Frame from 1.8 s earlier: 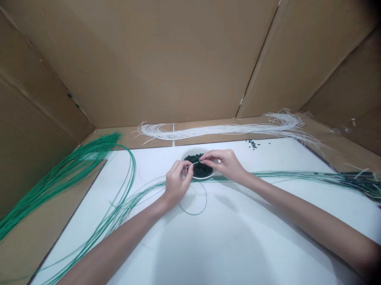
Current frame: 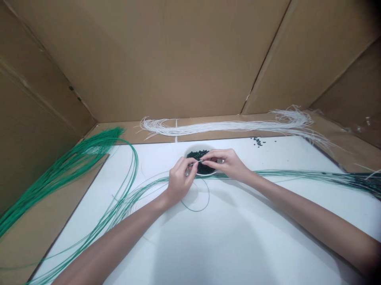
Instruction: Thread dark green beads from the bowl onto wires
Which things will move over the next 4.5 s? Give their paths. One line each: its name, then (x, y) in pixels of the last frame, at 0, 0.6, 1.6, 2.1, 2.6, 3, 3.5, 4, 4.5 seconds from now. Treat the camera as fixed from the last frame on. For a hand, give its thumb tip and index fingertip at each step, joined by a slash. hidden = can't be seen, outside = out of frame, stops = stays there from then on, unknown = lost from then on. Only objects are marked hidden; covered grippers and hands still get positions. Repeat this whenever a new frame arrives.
right hand: (204, 163)/(201, 162) (203, 164)/(203, 163) (207, 169)/(204, 173) (210, 158)/(209, 154) (210, 162)/(208, 160) (210, 163)/(207, 160) (210, 163)/(205, 162) stops

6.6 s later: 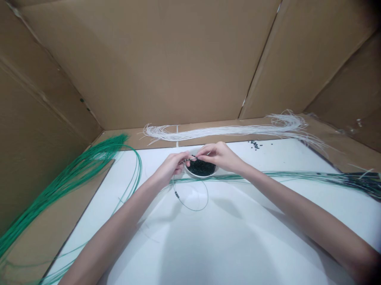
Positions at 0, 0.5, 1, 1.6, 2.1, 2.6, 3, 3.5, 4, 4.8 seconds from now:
left hand: (191, 153)/(195, 161) (191, 153)/(196, 159) (187, 152)/(189, 160) (189, 163)/(188, 169) (192, 162)/(193, 164) (192, 162)/(193, 163) (192, 167)/(194, 167) stops
right hand: (199, 157)/(195, 160) (200, 160)/(199, 161) (204, 159)/(202, 161) (208, 154)/(206, 156) (202, 165)/(195, 158) (202, 168)/(199, 171) (205, 160)/(200, 160) (203, 163)/(200, 162) stops

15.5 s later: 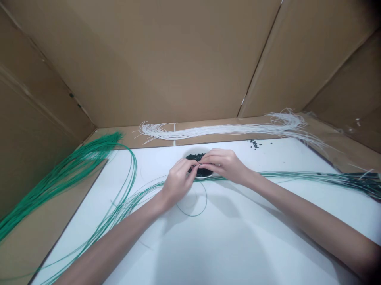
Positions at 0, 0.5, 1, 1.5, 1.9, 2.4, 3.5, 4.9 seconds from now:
left hand: (197, 168)/(199, 167) (199, 169)/(200, 162) (193, 165)/(195, 165) (189, 164)/(189, 164) (189, 165)/(191, 164) stops
right hand: (203, 166)/(201, 167) (204, 164)/(202, 166) (202, 162)/(199, 164) (204, 169)/(201, 175) (203, 161)/(200, 162) stops

